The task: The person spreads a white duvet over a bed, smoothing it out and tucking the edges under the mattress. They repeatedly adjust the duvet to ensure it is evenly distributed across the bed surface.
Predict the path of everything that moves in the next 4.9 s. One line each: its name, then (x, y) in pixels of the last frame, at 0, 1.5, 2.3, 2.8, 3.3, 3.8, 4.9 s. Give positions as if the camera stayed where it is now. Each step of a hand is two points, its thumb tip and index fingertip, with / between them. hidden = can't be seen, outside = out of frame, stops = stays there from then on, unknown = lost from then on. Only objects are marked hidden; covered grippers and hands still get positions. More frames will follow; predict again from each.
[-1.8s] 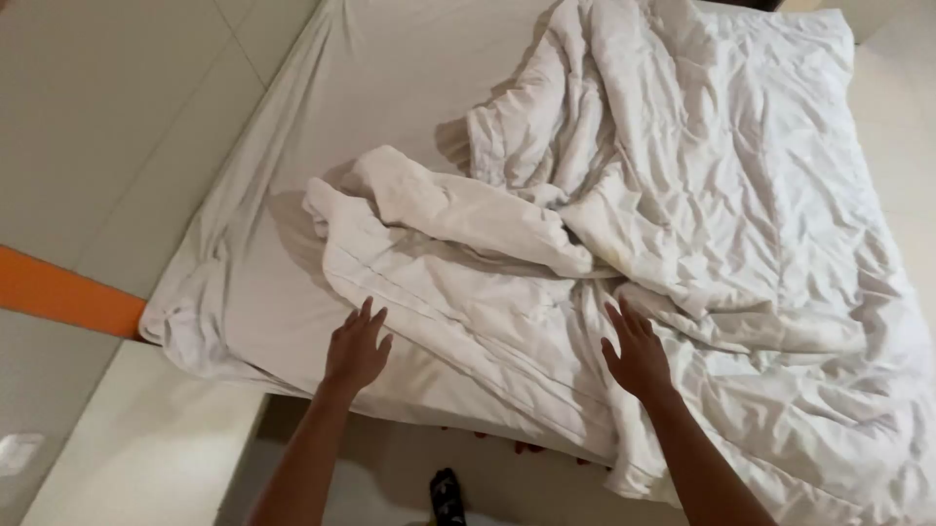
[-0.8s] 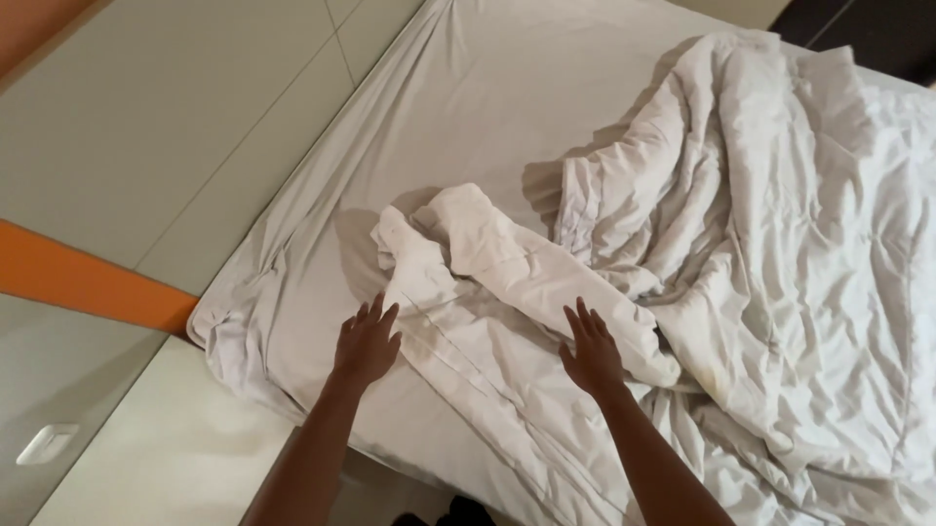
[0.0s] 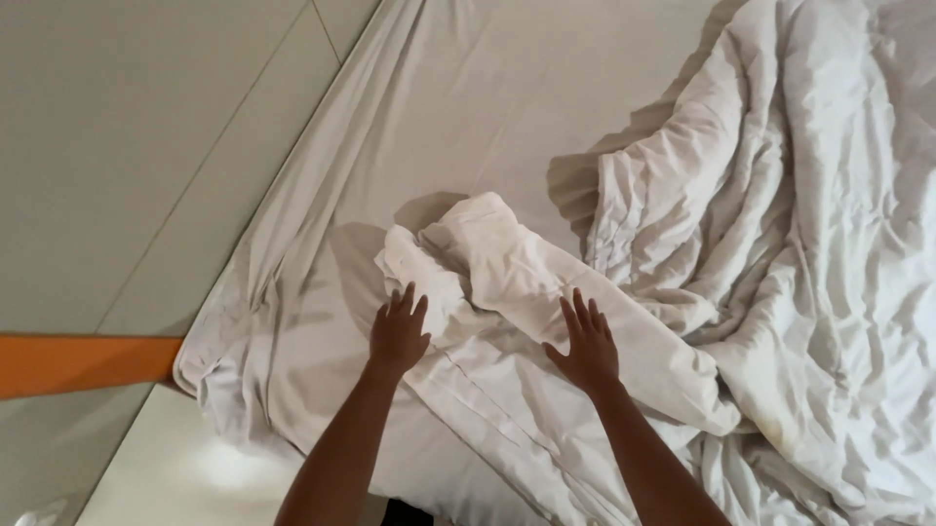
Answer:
white duvet: (739, 329) (639, 339) (708, 400) (717, 442) (707, 431) (704, 433) (716, 365)
left hand: (428, 336)/(424, 296) (251, 333)/(230, 304) (481, 428)/(486, 375) (592, 461)/(621, 442) (553, 483)/(580, 455) (565, 509)/(564, 453) outside
right hand: (545, 346)/(564, 296) (426, 298)/(436, 249) (584, 473)/(611, 394) (647, 506)/(641, 467) (688, 510)/(678, 464) (654, 522)/(671, 471) outside

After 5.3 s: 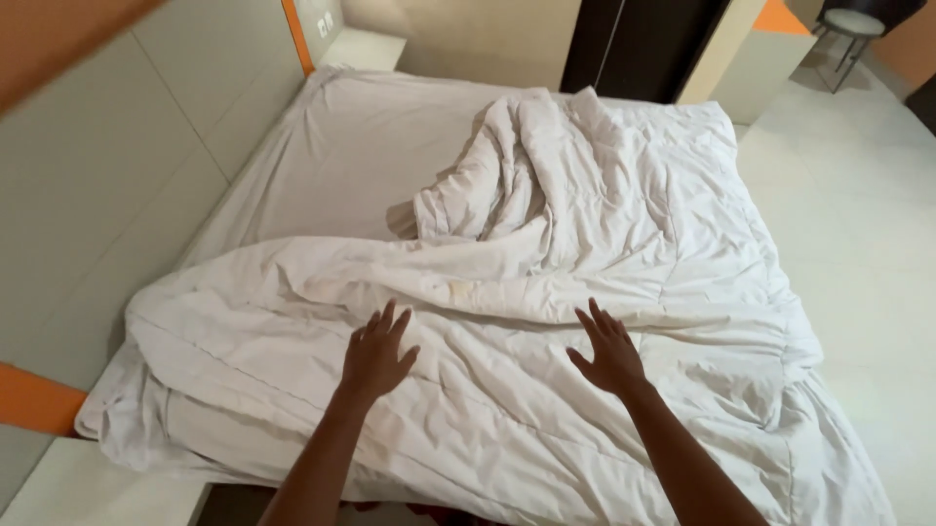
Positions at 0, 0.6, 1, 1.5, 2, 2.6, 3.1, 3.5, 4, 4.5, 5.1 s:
left hand: (415, 351)/(407, 310) (553, 362)/(536, 322) (642, 377)/(623, 336) (666, 361)/(646, 325) (696, 328)/(672, 298) (775, 318)/(747, 292) (812, 301)/(789, 276) (819, 246)/(798, 222) (770, 196)/(750, 176) (758, 171)/(737, 157) (748, 159)/(728, 151)
right hand: (568, 351)/(578, 307) (701, 363)/(709, 318) (807, 387)/(809, 342) (844, 352)/(844, 309) (847, 307)/(840, 270) (876, 275)/(861, 243) (911, 254)/(896, 225) (908, 206)/(896, 180) (842, 158)/(829, 137) (803, 132)/(788, 114) (775, 105)/(759, 91)

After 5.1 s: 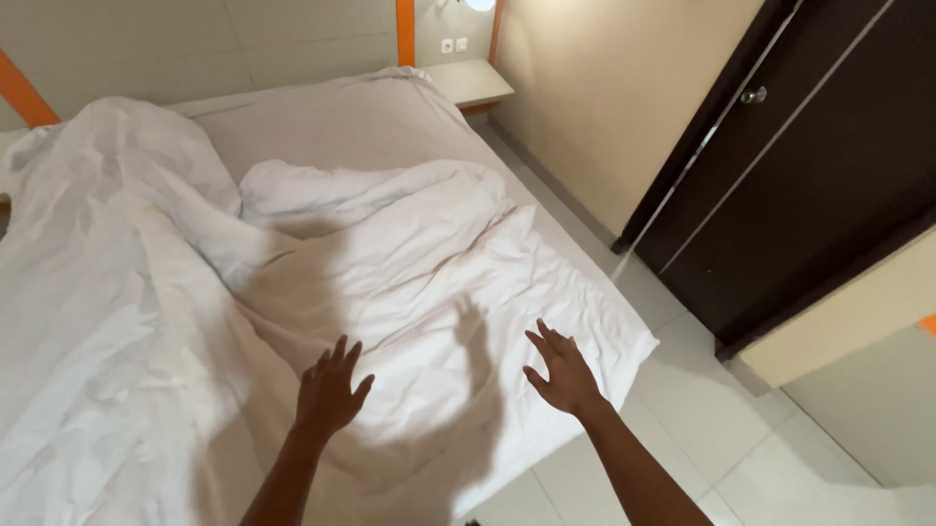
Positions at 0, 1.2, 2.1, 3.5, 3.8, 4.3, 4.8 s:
white duvet: (271, 307) (271, 307) (271, 307) (271, 307) (543, 276) (573, 267) (606, 277)
left hand: (371, 378)/(356, 342) (534, 268)/(517, 244) (607, 249)/(586, 230) (645, 280)/(621, 290) (641, 298)/(626, 300) (668, 311)/(649, 302) (714, 322)/(695, 316)
right hand: (525, 370)/(528, 333) (640, 252)/(636, 227) (683, 224)/(676, 200) (645, 258)/(627, 251) (646, 276)/(627, 269) (660, 267)/(652, 269) (686, 268)/(675, 271)

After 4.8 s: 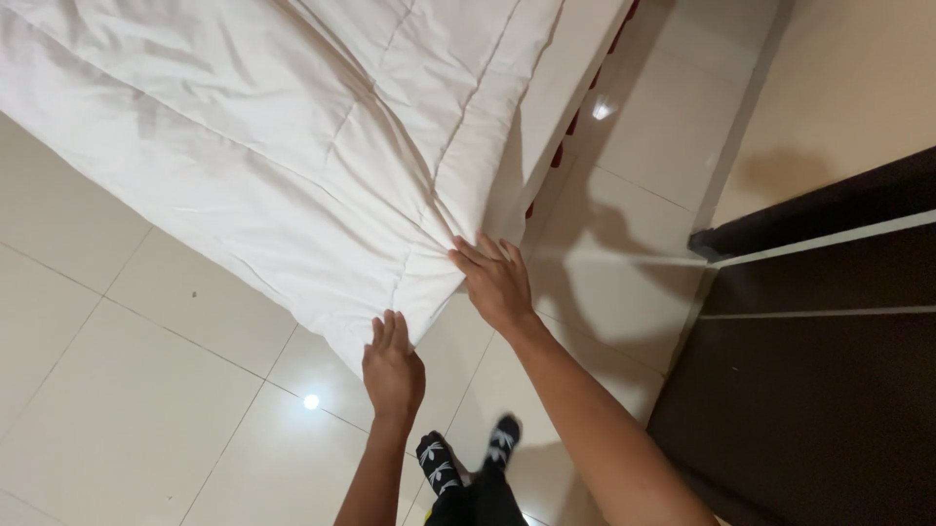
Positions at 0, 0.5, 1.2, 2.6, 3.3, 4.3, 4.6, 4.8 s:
white duvet: (300, 117) outside stops
left hand: (400, 348)/(397, 316) (428, 366)/(411, 330) (482, 321)/(470, 268) (466, 52)/outside outside outside outside outside
right hand: (475, 272)/(453, 253) (509, 306)/(506, 275) (620, 301)/(625, 250) (629, 58)/outside outside outside outside outside

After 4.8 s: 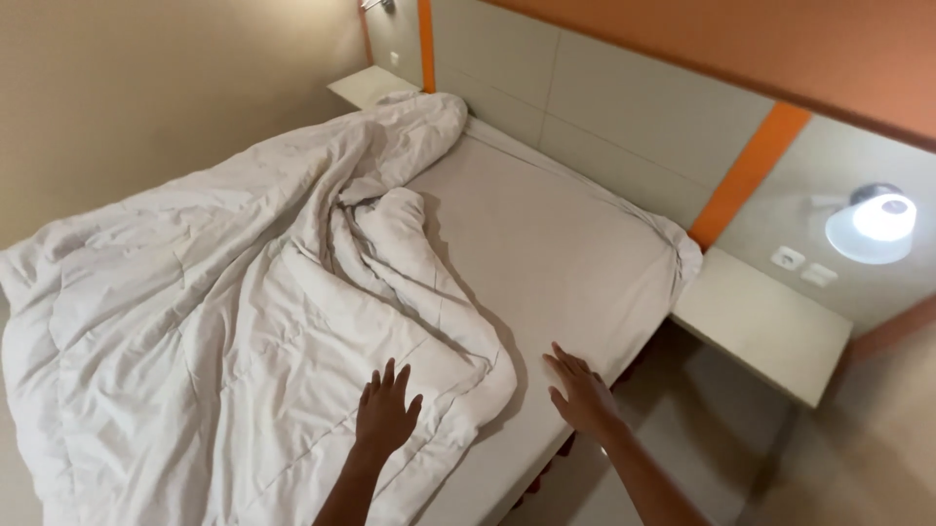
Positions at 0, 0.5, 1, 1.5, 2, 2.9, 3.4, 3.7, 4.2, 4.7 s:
white duvet: (256, 307) (256, 307) (256, 307) (256, 307) (256, 307) (282, 322) (292, 311) (311, 297) (330, 292) (328, 297)
left hand: (418, 398)/(404, 366) (440, 364)/(419, 340) (432, 333)/(411, 315) (427, 311)/(402, 297) (438, 310)/(413, 306) (435, 299)/(398, 306) (451, 300)/(420, 293) (478, 292)/(453, 281) (500, 286)/(474, 274) (492, 321)/(464, 304)
right hand: (552, 390)/(547, 354) (561, 325)/(550, 296) (535, 285)/(523, 261) (512, 273)/(491, 253) (477, 273)/(450, 257) (428, 289)/(410, 293) (444, 280)/(427, 282) (478, 268)/(456, 267) (505, 265)/(480, 262) (495, 300)/(472, 287)

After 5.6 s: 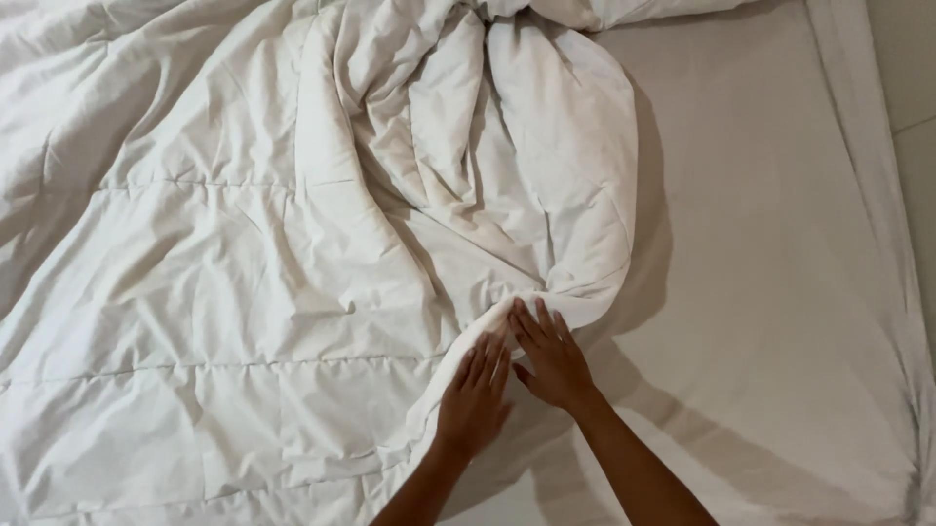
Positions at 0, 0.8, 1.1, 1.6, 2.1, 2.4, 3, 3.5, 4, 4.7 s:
white duvet: (292, 190) (261, 206) (259, 209) (280, 225) (357, 230) (333, 242) (350, 226) (365, 202) (422, 185) (207, 208)
left hand: (501, 403)/(494, 346) (455, 374)/(434, 326) (455, 368)/(434, 324) (500, 419)/(506, 371) (553, 461)/(561, 413) (524, 467)/(550, 415) (592, 427)/(595, 363) (605, 433)/(635, 387) (653, 442)/(669, 386) (583, 482)/(649, 435)
right hand: (516, 368)/(512, 312) (469, 367)/(459, 311) (470, 360)/(454, 312) (535, 405)/(518, 364) (585, 446)/(580, 397) (563, 423)/(598, 363) (611, 403)/(595, 352) (629, 347)/(641, 310) (726, 427)/(757, 370) (694, 400)/(731, 356)

